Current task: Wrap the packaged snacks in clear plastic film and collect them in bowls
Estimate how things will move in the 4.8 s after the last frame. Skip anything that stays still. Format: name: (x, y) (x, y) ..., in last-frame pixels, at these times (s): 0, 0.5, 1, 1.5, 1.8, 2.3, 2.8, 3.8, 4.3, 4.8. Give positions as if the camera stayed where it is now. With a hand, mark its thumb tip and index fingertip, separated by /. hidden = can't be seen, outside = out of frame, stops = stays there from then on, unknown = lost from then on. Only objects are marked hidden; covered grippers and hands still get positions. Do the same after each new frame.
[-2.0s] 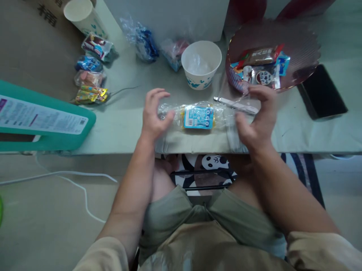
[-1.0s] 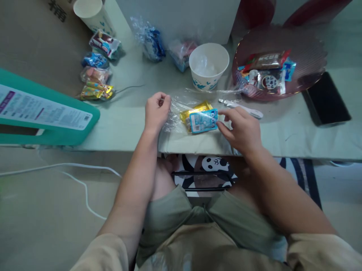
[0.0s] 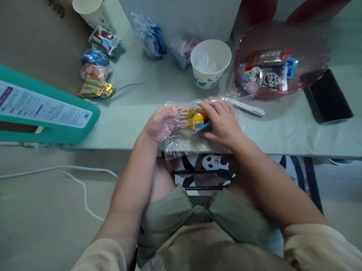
blue and yellow snack packets: (198, 121) (199, 124) (290, 51) (268, 69) stops
clear plastic film sheet: (195, 131) (193, 121) (202, 124) (193, 128) (199, 124) (201, 134) (194, 122) (197, 140) (203, 135) (204, 131)
left hand: (183, 111)/(175, 118) (171, 89)/(171, 99) (180, 94)/(178, 100) (159, 95)/(152, 92) (198, 163)/(201, 144) (169, 146)/(174, 138) (148, 114)/(147, 123) (177, 137)/(182, 119) (194, 129)/(196, 123) (189, 111)/(190, 117)
right hand: (200, 130)/(195, 106) (202, 129)/(199, 124) (272, 70)/(314, 27) (221, 154)/(213, 141) (221, 148)/(215, 147) (239, 142)/(239, 143) (242, 121)/(242, 127) (202, 140)/(193, 115) (203, 125)/(208, 125) (214, 119)/(212, 125)

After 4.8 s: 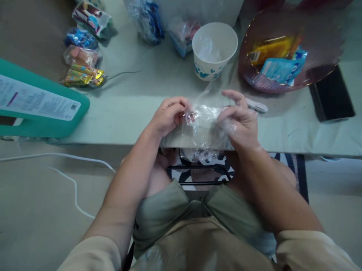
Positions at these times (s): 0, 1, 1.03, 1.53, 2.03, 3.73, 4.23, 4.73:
clear plastic film sheet: (205, 128) (205, 120) (206, 120) (197, 106) (205, 109) hidden hidden hidden
pink and blue snack packets: (184, 35) (184, 35) (184, 35) (184, 35) (184, 35) hidden (203, 109) (208, 106)
clear plastic film sheet: (183, 34) (183, 34) (183, 34) (183, 34) (183, 34) hidden (204, 110) (207, 102)
left hand: (189, 106)/(189, 112) (185, 103)/(184, 107) (185, 103)/(184, 108) (179, 107)/(170, 91) (202, 107)/(195, 105) unknown
right hand: (216, 115)/(214, 122) (223, 107)/(221, 109) (226, 106)/(221, 111) (213, 116)/(218, 116) (221, 111)/(217, 111) (202, 105)/(202, 110) (221, 96)/(211, 93) (217, 96)/(219, 99)

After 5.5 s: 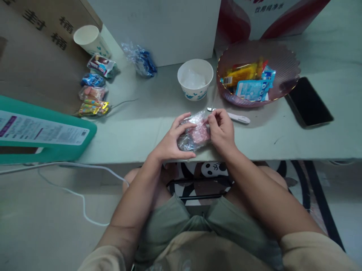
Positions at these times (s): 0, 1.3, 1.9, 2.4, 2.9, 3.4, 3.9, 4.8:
pink and blue snack packets: (195, 134) (191, 132) (192, 126) (177, 122) (184, 123) (177, 120) (186, 128) (185, 126)
clear plastic film sheet: (195, 130) (189, 131) (191, 124) (174, 121) (182, 122) (175, 119) (184, 129) (187, 125)
white utility knife: (232, 116) (232, 116) (232, 116) (221, 115) (193, 123) (214, 131) (231, 130) (231, 130)
left hand: (195, 158)/(196, 127) (188, 127)/(177, 113) (193, 131)/(188, 115) (174, 122)/(164, 114) (184, 126)/(176, 118) (171, 118)/(161, 114) (174, 123)/(171, 123) (181, 142)/(181, 122)
right hand: (209, 113)/(209, 119) (194, 135)/(196, 128) (193, 133)/(197, 131) (220, 123)/(220, 115) (197, 127)/(196, 132) (212, 131)/(215, 134) (203, 138)/(193, 122) (201, 139)/(191, 129)

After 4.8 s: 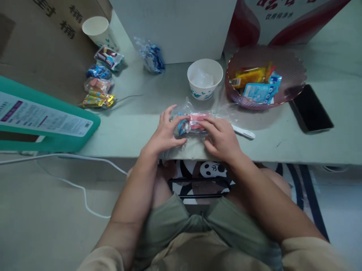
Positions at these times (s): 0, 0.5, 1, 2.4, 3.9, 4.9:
pink and blue snack packets: (191, 124) (194, 123) (204, 122) (271, 84) stops
clear plastic film sheet: (195, 123) (189, 122) (187, 136) (194, 133) (201, 135) (205, 143)
left hand: (186, 140)/(187, 119) (179, 129)/(166, 108) (191, 134)/(182, 107) (172, 146)/(173, 137) (165, 118)/(164, 125) (182, 135)/(187, 112)
right hand: (207, 137)/(198, 127) (207, 133)/(201, 131) (200, 132)/(201, 110) (213, 163)/(207, 151) (240, 136)/(245, 134) (222, 159)/(233, 132)

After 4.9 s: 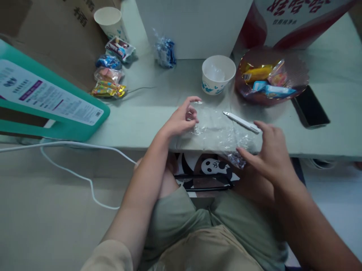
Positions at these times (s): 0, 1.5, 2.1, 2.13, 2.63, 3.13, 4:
clear plastic film sheet: (218, 132) (211, 119) (215, 109) (216, 109) (217, 114) (218, 107) hidden
left hand: (196, 124)/(201, 102) (201, 101)/(195, 113) (212, 112)/(207, 103) (214, 113)/(208, 109) (203, 107)/(202, 105) (193, 106)/(193, 101) unknown
right hand: (234, 146)/(245, 122) (235, 108)/(231, 104) (223, 111)/(228, 97) (224, 109)/(230, 95) (233, 110)/(230, 107) (225, 114)/(228, 111) (227, 106)/(223, 110)

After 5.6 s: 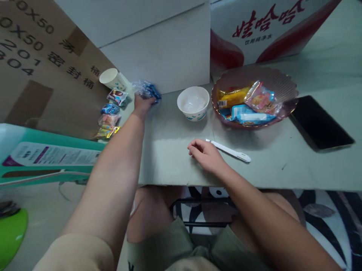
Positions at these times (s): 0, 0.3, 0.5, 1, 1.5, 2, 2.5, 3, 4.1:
white utility knife: (229, 151) (229, 151) (229, 151) (229, 151) (229, 151) (215, 141) (195, 148) (213, 141) (221, 145)
dark blue snack packet in clear film: (148, 92) (152, 102) (169, 132) (189, 152) (176, 143) (173, 135) (185, 137) (178, 136) (194, 151)
left hand: (155, 99)/(147, 93) (157, 96)/(153, 98) (170, 130)/(168, 121) (195, 161)/(185, 128) (173, 141)/(173, 142) (180, 145)/(166, 127) (190, 150)/(176, 132) (172, 137)/(163, 140) (157, 142)/(155, 136)
right hand: (188, 148)/(188, 152) (186, 148)/(186, 150) (189, 148)/(191, 137) (195, 150)/(188, 147) (194, 155)/(187, 156) (215, 149)/(213, 143) (195, 152)/(198, 161) (213, 145)/(213, 144) (229, 146)/(223, 144)

